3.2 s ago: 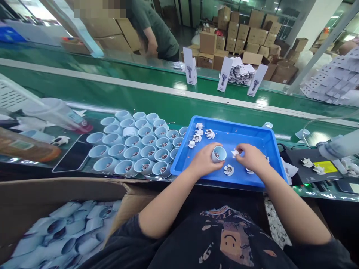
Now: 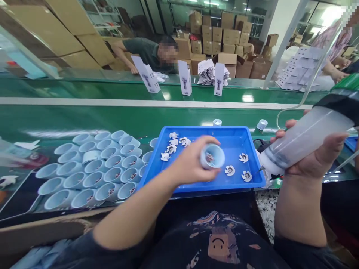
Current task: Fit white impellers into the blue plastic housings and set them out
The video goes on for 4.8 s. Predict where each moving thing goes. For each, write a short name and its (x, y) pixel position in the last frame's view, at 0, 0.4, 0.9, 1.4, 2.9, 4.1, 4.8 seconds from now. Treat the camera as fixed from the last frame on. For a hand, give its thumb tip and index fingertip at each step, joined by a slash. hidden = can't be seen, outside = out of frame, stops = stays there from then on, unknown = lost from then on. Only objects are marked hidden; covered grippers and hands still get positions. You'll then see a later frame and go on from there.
light blue plastic housing: (212, 157) (241, 185) (240, 190) (174, 161) (189, 179) hidden hidden
white impeller: (230, 170) (230, 170) (230, 170) (230, 170) (195, 177) hidden hidden
translucent dispenser bottle with green cap: (311, 131) (294, 142) (290, 143) (301, 155) hidden hidden (282, 142)
left hand: (221, 169)/(219, 146) (251, 197)/(249, 184) (248, 208)/(248, 176) (186, 163)/(181, 155) (203, 180)/(203, 170) (157, 137)/(162, 130) (195, 152)/(198, 137)
right hand: (337, 131)/(293, 126) (312, 139)/(282, 131) (310, 136)/(266, 132) (233, 167)/(232, 156) (201, 178)/(197, 175) unknown

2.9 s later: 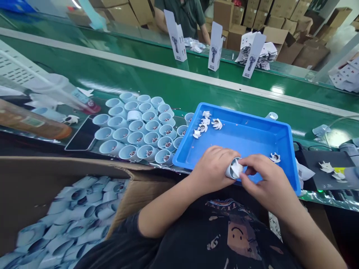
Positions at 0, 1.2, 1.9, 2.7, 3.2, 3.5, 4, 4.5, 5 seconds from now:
light blue plastic housing: (233, 169) hidden hidden (254, 111) stops
light blue plastic housing: hidden hidden (237, 130) (266, 192) (213, 138) (216, 142) (218, 142) (229, 160) (232, 164)
white impeller: (235, 165) (235, 165) (235, 165) (235, 165) (235, 165) (232, 166) (236, 164) (248, 159) (236, 163)
translucent dispenser bottle with green cap: hidden hidden (352, 160) outside (350, 164) stops
left hand: (238, 171)/(239, 161) (192, 114)/(196, 107) (237, 141)/(241, 125) (276, 209)/(276, 186) (222, 145)/(215, 134) (224, 148)/(219, 137) (225, 152)/(220, 135) (232, 168)/(234, 150) (237, 169)/(237, 157)

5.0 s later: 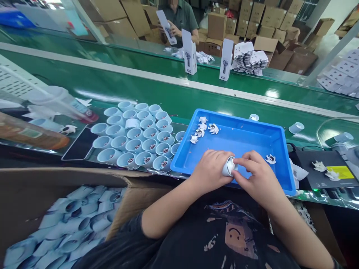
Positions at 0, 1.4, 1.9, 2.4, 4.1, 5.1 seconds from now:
light blue plastic housing: (228, 167) (240, 109) (246, 113) stops
light blue plastic housing: hidden hidden hidden (188, 94) (215, 158) (210, 151)
translucent dispenser bottle with green cap: (353, 155) hidden hidden outside (331, 172) (331, 172)
left hand: (233, 172)/(233, 160) (238, 113)/(236, 110) (173, 117)/(163, 116) (197, 102)/(189, 88) (220, 168)/(221, 151) (217, 158)/(211, 142)
right hand: (236, 168)/(231, 163) (255, 201)/(250, 196) unknown

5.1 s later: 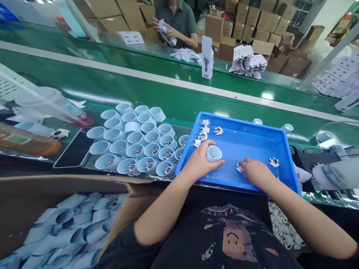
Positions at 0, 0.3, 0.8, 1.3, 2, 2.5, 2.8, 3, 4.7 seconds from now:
light blue plastic housing: (214, 154) (219, 158) (240, 175) (238, 172) (230, 117) (238, 118) stops
light blue plastic housing: hidden hidden hidden hidden hidden (165, 130) (174, 108) hidden (227, 160)
white impeller: (240, 167) (239, 167) (256, 171) (240, 172) hidden hidden hidden hidden hidden
translucent dispenser bottle with green cap: (338, 175) (338, 175) (338, 175) (338, 175) (338, 175) (338, 175) (338, 175) outside (353, 171)
left hand: (222, 162)/(215, 146) (227, 167)/(225, 152) (248, 180)/(248, 168) (247, 178)/(245, 163) (230, 117)/(228, 111) (171, 134)/(163, 130) (181, 112)/(172, 107) unknown
right hand: (244, 169)/(240, 166) (241, 169)/(240, 167) (258, 174)/(253, 167) (260, 182)/(254, 186) (279, 204)/(273, 203) unknown

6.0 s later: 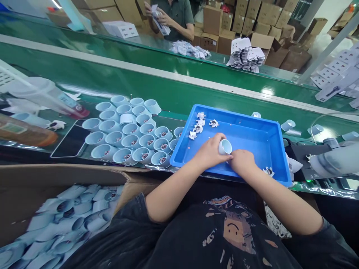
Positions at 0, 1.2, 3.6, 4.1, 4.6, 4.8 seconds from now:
light blue plastic housing: (225, 147) (234, 155) (247, 111) stops
light blue plastic housing: hidden hidden (258, 163) (268, 181) (221, 147) (227, 152)
translucent dispenser bottle with green cap: (337, 162) (337, 162) (344, 139) (350, 151) (344, 142) (344, 142)
left hand: (229, 157)/(226, 141) (244, 161)/(241, 146) (265, 180)/(269, 154) (281, 193)/(275, 179) (230, 155)/(226, 140) (234, 160)/(232, 145)
right hand: (228, 159)/(233, 159) (260, 181)/(253, 183) outside/(355, 96) outside/(350, 102) (294, 158)/(287, 144) (271, 170)/(262, 163)

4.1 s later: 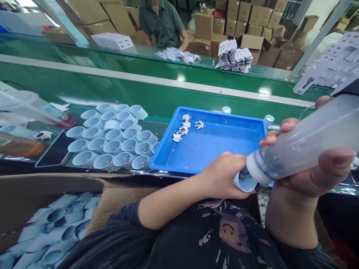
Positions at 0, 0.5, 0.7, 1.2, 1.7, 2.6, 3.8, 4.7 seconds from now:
light blue plastic housing: (245, 180) (205, 148) (211, 153) (211, 150) (201, 150) (208, 166) hidden (212, 110)
white impeller: (252, 169) (252, 169) (255, 170) (232, 164) (223, 150) hidden hidden hidden
translucent dispenser bottle with green cap: (309, 142) (307, 133) stops
left hand: (257, 192)/(252, 178) (214, 155)/(210, 140) (218, 161)/(216, 145) (218, 158)/(215, 142) (208, 157)/(205, 140) (212, 164)/(216, 153) (183, 105)/(182, 102) (213, 113)/(213, 105)
right hand: (335, 111)/(309, 90) (270, 154)/(266, 140) (260, 169)/(251, 162) (238, 167)/(233, 161) (225, 154)/(224, 150) (208, 162)/(203, 161) unknown

